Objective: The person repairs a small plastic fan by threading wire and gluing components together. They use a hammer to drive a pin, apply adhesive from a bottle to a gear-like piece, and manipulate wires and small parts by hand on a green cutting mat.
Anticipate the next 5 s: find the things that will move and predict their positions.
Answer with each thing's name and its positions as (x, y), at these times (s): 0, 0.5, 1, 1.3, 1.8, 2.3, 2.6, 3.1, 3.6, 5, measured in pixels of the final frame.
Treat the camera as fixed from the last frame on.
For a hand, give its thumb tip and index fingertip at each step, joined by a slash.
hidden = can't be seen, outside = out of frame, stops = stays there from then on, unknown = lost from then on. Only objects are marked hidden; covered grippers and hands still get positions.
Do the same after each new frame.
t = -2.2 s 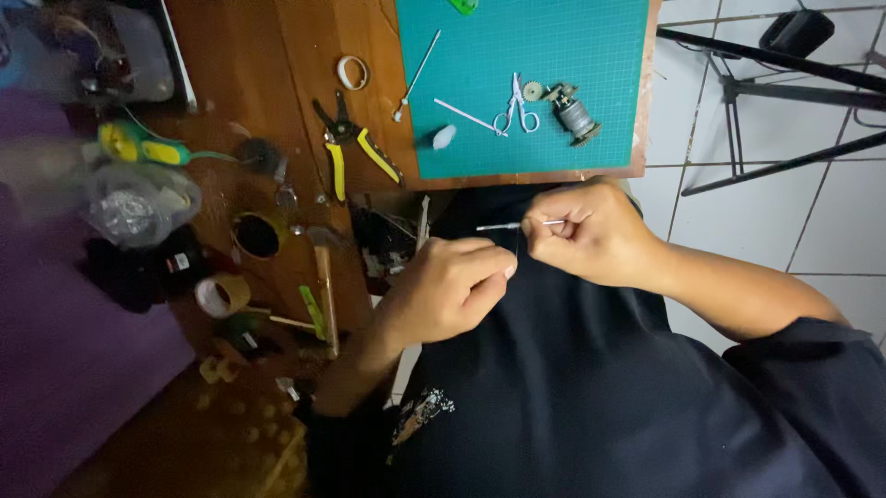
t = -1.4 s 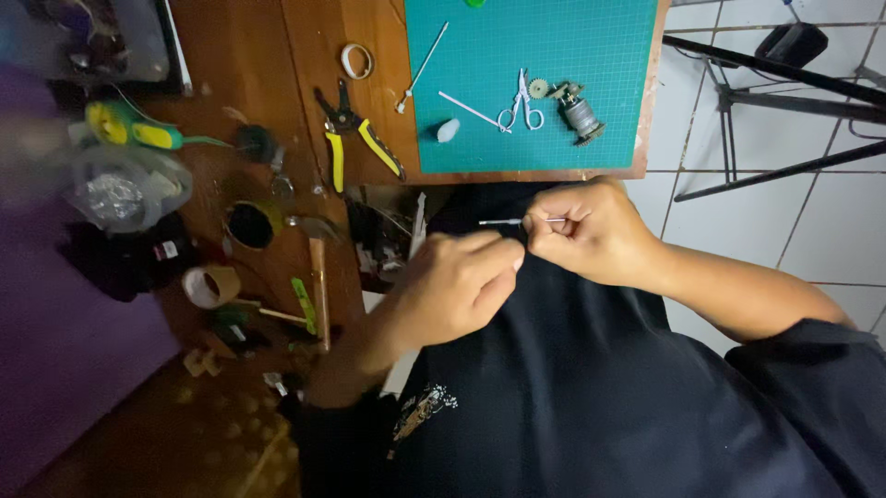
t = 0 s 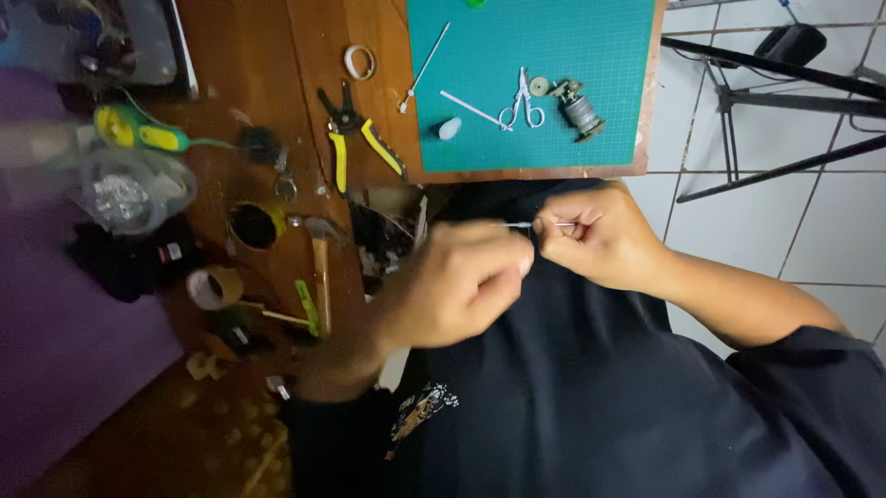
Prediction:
left hand: (511, 271)/(509, 273) (516, 271)/(515, 270) (519, 255)/(523, 253) (496, 236)/(501, 237) (497, 240)/(498, 242) (513, 265)/(514, 261) (508, 237)/(512, 232) (513, 240)/(513, 233) (501, 249)/(506, 246) (506, 259)/(511, 252)
right hand: (538, 227)/(555, 244) (540, 231)/(555, 245) (535, 233)/(553, 247) (535, 240)/(555, 250) (529, 241)/(553, 250) (531, 235)/(550, 250) (539, 240)/(556, 256) (545, 248)/(565, 263) (529, 239)/(547, 252) (533, 235)/(554, 248)

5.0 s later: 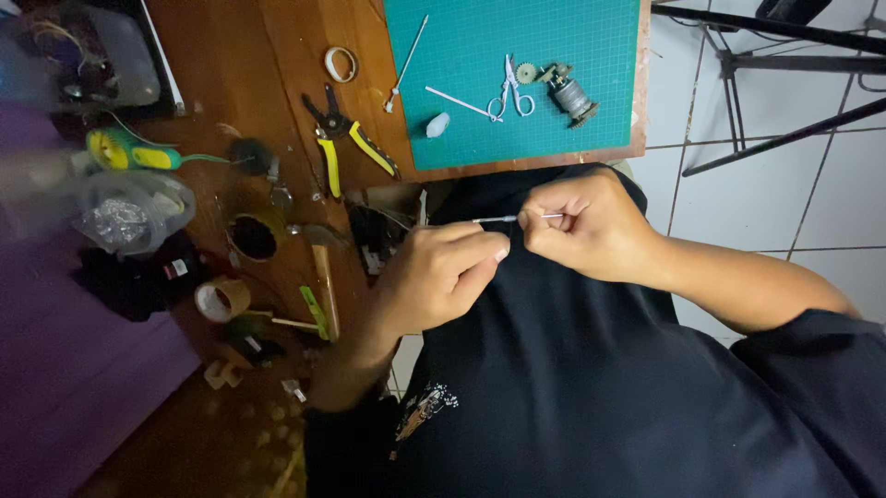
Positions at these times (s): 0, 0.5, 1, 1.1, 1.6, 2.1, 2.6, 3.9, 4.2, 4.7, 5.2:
thin metal shaft wrapped with thread: (515, 219) (512, 217) (510, 206) (509, 212) (499, 219) (516, 222) (522, 224) (511, 218) (511, 218) (519, 215) (533, 219)
small cream plastic gear: (526, 73) (526, 73) (526, 73) (526, 73) (526, 73) (501, 142) (481, 198) (451, 224) (455, 218) (469, 205) (486, 208)
left hand: (499, 255)/(505, 248) (495, 234)/(492, 235) (498, 218)/(505, 200) (500, 217)/(507, 203) (482, 212)/(487, 209) (505, 214)/(510, 214) (515, 212)/(519, 214) (508, 197)/(522, 193) (506, 196)/(521, 196) (509, 195)/(516, 198) (544, 260)/(509, 185)
right hand: (528, 228)/(549, 240) (519, 221)/(547, 235) (525, 201)/(530, 221) (518, 206)/(544, 228) (525, 166)/(522, 163) (542, 65)/(538, 55) (519, 182)/(509, 166) (516, 257)/(498, 183) (519, 254)/(503, 183) (522, 253)/(517, 174) (546, 262)/(528, 178)

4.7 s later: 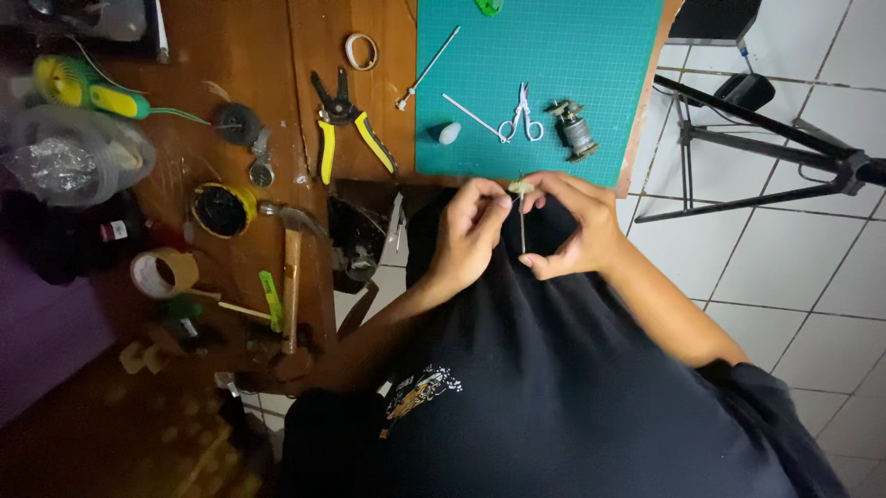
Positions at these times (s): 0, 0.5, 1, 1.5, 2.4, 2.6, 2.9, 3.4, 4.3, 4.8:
thin metal shaft wrapped with thread: (522, 219) (534, 225) (537, 228) (538, 235) (539, 244) (533, 245) (542, 221) (533, 233) (642, 134) (617, 128)
small cream plastic gear: (521, 187) (528, 198) (531, 202) (534, 212) (537, 222) (534, 223) (539, 209) (527, 224) hidden hidden
claw hammer with wooden handle: (292, 273) (292, 273) (292, 273) (292, 273) (292, 273) (292, 273) (292, 273) (292, 273) (315, 215) (286, 259)
left hand: (508, 200)/(513, 205) (537, 264)/(516, 189) (544, 271)/(522, 194) (540, 279)/(524, 204) (538, 288)/(531, 208) (534, 277)/(527, 212) (543, 248)/(532, 210) (542, 254)/(525, 226) (321, 225)/(300, 228) (295, 278)/(275, 286)
right hand: (518, 254)/(528, 180) (540, 266)/(535, 186) (545, 263)/(536, 190) (544, 269)/(537, 202) (541, 271)/(542, 211) (537, 258)/(536, 207) (538, 234)/(542, 204) (534, 232)/(532, 223) (654, 138)/(655, 130) (624, 127)/(628, 124)

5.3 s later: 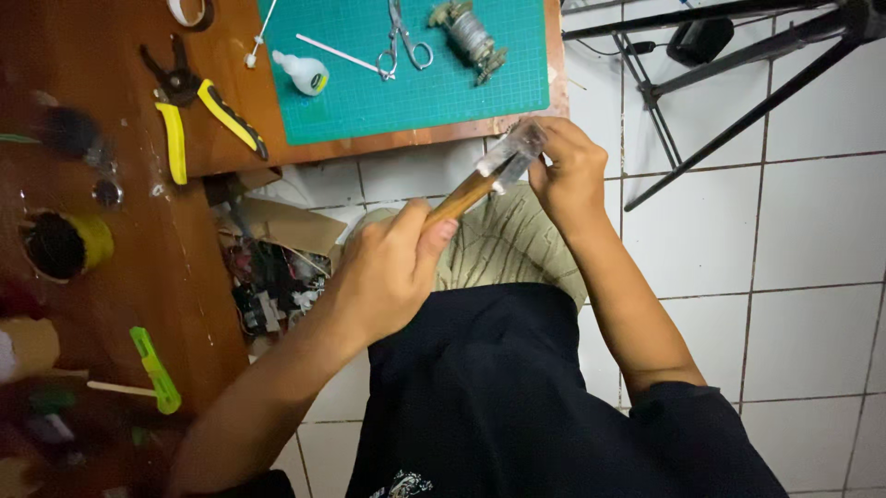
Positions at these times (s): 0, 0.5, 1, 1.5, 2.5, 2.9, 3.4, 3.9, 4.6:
small cream plastic gear: hidden hidden hidden hidden hidden (523, 141) (509, 146) (507, 148) (524, 140)
claw hammer with wooden handle: (450, 208) (466, 202) (461, 199) (465, 201) (465, 202) (368, 225) (149, 269) (142, 265) (132, 265)
left hand: (449, 221)/(431, 232) (461, 215)/(445, 228) (460, 213)/(441, 224) (463, 218)/(443, 227) (463, 210)/(447, 224) (365, 245)/(371, 256) (158, 276)/(160, 290) (152, 269)/(155, 285) (157, 249)/(149, 269)
right hand: (530, 146)/(526, 128) (532, 150)/(529, 130) (527, 151)/(524, 136) (529, 154)/(525, 137) (528, 155)/(523, 132) (516, 155)/(528, 127) (512, 178)/(512, 137) (512, 174)/(510, 137) (530, 155)/(522, 132)

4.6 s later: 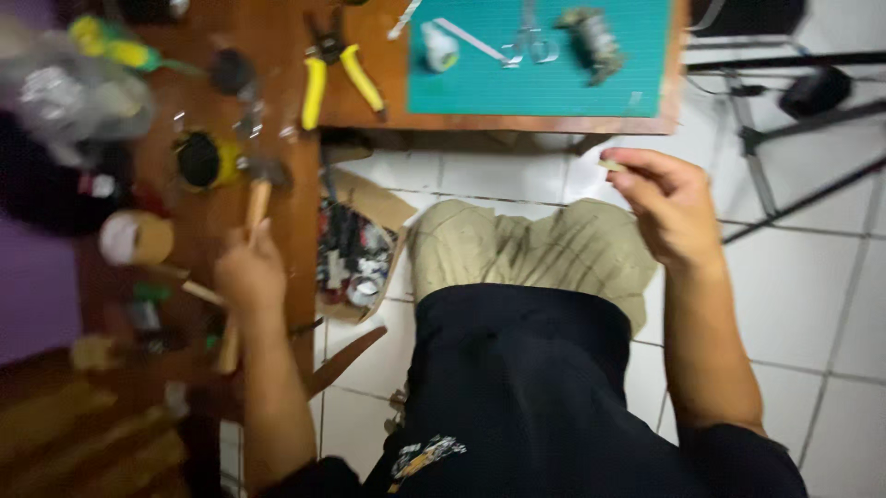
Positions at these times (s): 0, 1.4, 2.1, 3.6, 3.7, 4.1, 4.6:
thin metal shaft wrapped with thread: (608, 160) (577, 185) (551, 204) (538, 226) (540, 225) (541, 223) (552, 172)
small cream plastic gear: (612, 166) (571, 207) (564, 225) (542, 227) (543, 226) (544, 225) (555, 176)
claw hammer with wooden handle: (255, 224) (278, 219) stops
left hand: (263, 220)/(251, 237) (293, 216)/(262, 208) (534, 243)/(535, 244) (534, 281)/(520, 261) (527, 278)/(508, 263) (525, 270)/(509, 255) (539, 233)/(504, 174)
right hand: (616, 181)/(611, 159) (589, 212)/(576, 195) (576, 228)/(561, 214) (553, 237)/(554, 235) (554, 234)/(554, 234) (556, 235)/(552, 236) (562, 191)/(565, 189)

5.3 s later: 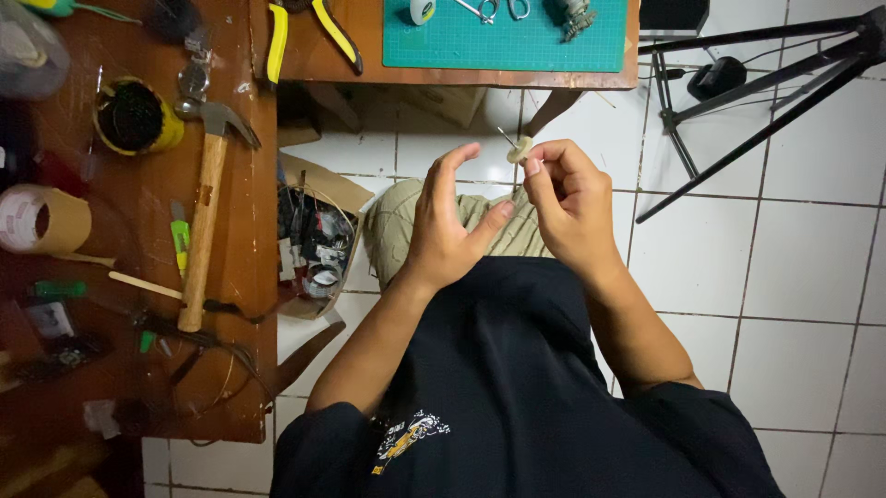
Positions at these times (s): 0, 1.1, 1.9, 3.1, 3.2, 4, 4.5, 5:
thin metal shaft wrapped with thread: (516, 145) (513, 163) (501, 166) (499, 184) (497, 187) (491, 187) (488, 180) (481, 173)
small cream plastic gear: (519, 149) (520, 165) (505, 170) (493, 181) (492, 185) (484, 185) (483, 178) (480, 173)
left hand: (509, 207)/(471, 148) (510, 173)/(509, 166) (487, 194)/(488, 153) (482, 196)/(497, 156) (483, 199)/(499, 166) (479, 199)/(493, 165) (479, 202)/(481, 155) (461, 201)/(473, 207)
right hand: (531, 160)/(526, 165) (526, 173)/(530, 182) (521, 171)/(512, 183) (506, 180)/(500, 193) (507, 181)/(499, 193) (504, 184)/(495, 190) (497, 186)/(504, 180) (493, 182)/(503, 178)

